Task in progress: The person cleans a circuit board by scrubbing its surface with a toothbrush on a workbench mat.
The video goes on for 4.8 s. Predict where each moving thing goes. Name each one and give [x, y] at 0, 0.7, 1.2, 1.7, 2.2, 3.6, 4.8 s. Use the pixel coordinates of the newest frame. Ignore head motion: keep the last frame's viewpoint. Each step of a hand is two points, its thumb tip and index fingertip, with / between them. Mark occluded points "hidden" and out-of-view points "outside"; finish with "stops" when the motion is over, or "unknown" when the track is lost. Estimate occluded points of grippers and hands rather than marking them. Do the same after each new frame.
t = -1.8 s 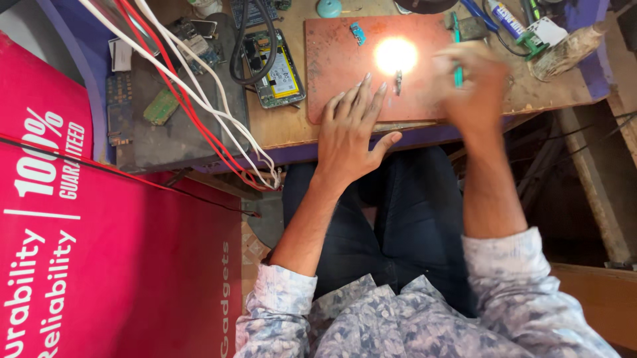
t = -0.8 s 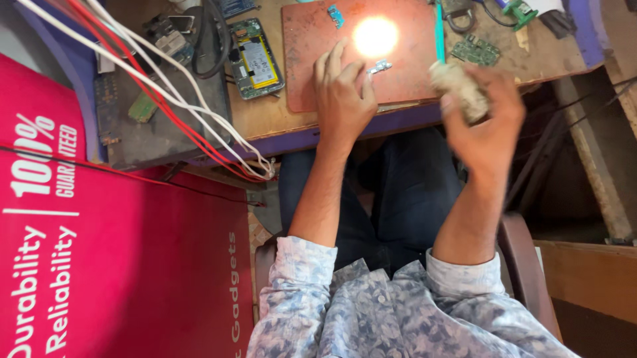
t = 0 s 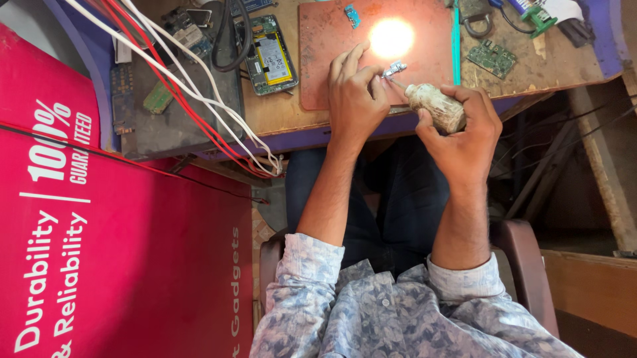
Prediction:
teal toothbrush: [457, 40] [457, 40] [457, 40] [457, 40] [457, 40] [457, 40] [407, 107]
grimy squeeze bottle with needle tip: [437, 106] [440, 104] [447, 101] [449, 100] [450, 98] [591, 35] [591, 35]
small narrow circuit board: [393, 71] [394, 69] [398, 69] [398, 69] [399, 67] [395, 84] [393, 84]
left hand: [376, 79]/[380, 72] [375, 79]/[381, 71] [389, 75]/[388, 70] [391, 74]/[389, 72] [393, 74]/[388, 73] [394, 99]/[385, 79] [401, 118]/[384, 91]
right hand: [425, 112]/[447, 94] [428, 108]/[451, 91] [434, 105]/[456, 89] [437, 102]/[460, 88] [437, 102]/[461, 87] [499, 58]/[509, 56] [414, 136]/[414, 126]

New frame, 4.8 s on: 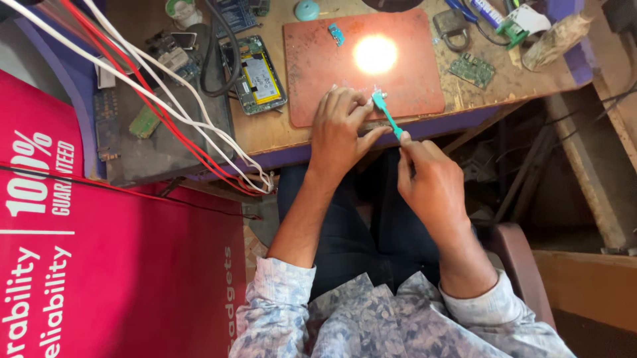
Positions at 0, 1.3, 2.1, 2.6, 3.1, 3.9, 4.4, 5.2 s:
teal toothbrush: [392, 122] [391, 112] [409, 114] [420, 118] [409, 127] [397, 110] [401, 121] [412, 124]
left hand: [387, 130]/[369, 106] [387, 131]/[370, 108] [392, 131]/[380, 106] [391, 129]/[381, 102] [386, 125]/[378, 106] [381, 121]/[364, 88] [381, 120]/[367, 87] [386, 104]/[362, 83]
right hand: [401, 148]/[401, 138] [402, 140]/[400, 124] [404, 144]/[406, 127] [412, 146]/[413, 128] [406, 154]/[407, 137] [398, 139]/[398, 123] [400, 146]/[401, 134] [408, 139]/[411, 128]

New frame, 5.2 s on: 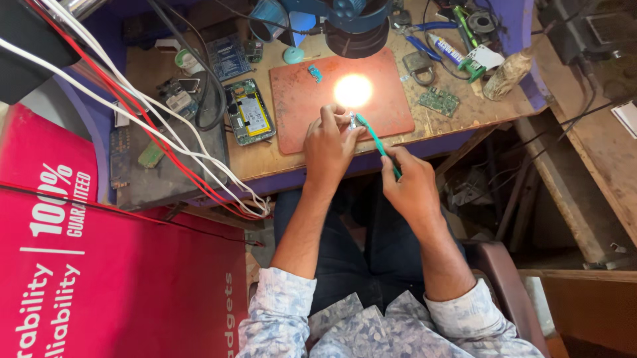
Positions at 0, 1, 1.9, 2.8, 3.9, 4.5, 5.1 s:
teal toothbrush: [377, 143] [379, 140] [372, 136] [370, 134] [361, 130] [371, 134] [368, 135]
left hand: [363, 129]/[340, 112] [356, 121]/[338, 111] [343, 126]/[339, 108] [355, 126]/[333, 102] [350, 126]/[334, 103] [354, 132]/[346, 117] [368, 164]/[346, 119]
right hand: [384, 158]/[386, 148] [384, 156]/[386, 147] [376, 155]/[377, 145] [375, 158]/[375, 140] [367, 151]/[365, 136] [378, 151]/[378, 140] [375, 156]/[375, 148]

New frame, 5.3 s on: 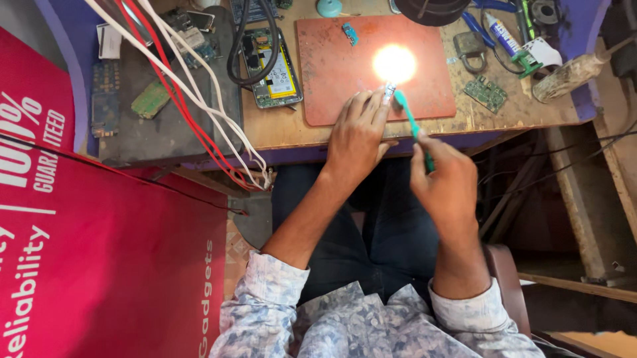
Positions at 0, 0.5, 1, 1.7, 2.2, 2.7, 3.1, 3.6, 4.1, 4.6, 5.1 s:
teal toothbrush: [414, 124] [402, 109] [409, 121] [407, 125] [409, 124] [411, 125] [403, 127] [405, 120] [405, 123] [412, 132] [405, 129]
right hand: [418, 145]/[420, 134] [405, 134]/[406, 119] [410, 145]/[411, 133] [411, 147]/[413, 136] [412, 146]/[414, 136] [416, 142]/[414, 141] [403, 147]/[406, 143] [403, 139]/[405, 128] [406, 148]/[408, 138] [411, 154]/[412, 141] [404, 156]/[407, 144]

